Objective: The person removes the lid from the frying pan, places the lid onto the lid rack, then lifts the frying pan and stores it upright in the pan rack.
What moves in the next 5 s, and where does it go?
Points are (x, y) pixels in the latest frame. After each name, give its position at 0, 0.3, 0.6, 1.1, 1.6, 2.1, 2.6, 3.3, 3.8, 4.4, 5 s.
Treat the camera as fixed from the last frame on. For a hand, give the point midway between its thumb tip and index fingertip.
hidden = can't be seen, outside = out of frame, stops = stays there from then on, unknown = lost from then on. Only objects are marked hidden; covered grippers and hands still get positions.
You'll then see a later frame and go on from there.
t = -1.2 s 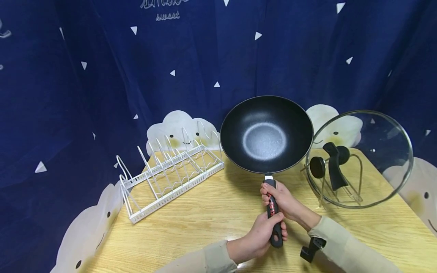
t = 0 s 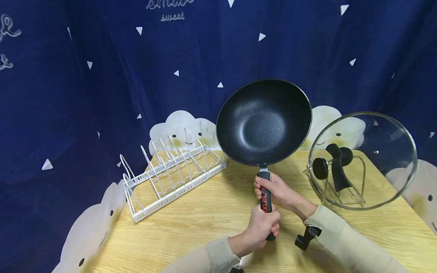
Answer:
black frying pan: (264, 127) (266, 124) (267, 122) (261, 114) (249, 113) (240, 115) (226, 118) (216, 121) (211, 124) (207, 126) (204, 131)
left hand: (278, 218) (278, 217) (279, 213) (278, 208) (278, 206) (274, 206) (269, 203) (263, 200) (261, 200) (259, 197) (254, 196)
right hand: (258, 181) (258, 177) (258, 176) (255, 178) (252, 178) (248, 179) (241, 179) (234, 179) (230, 177) (227, 177) (224, 178)

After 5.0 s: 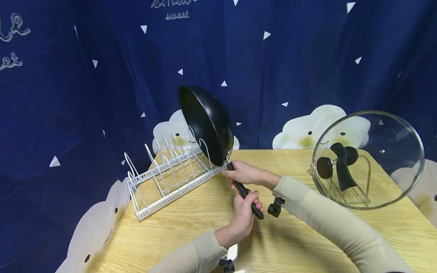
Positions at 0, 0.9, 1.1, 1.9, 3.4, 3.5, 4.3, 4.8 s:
left hand: (258, 194) (253, 193) (252, 193) (248, 190) (248, 190) stops

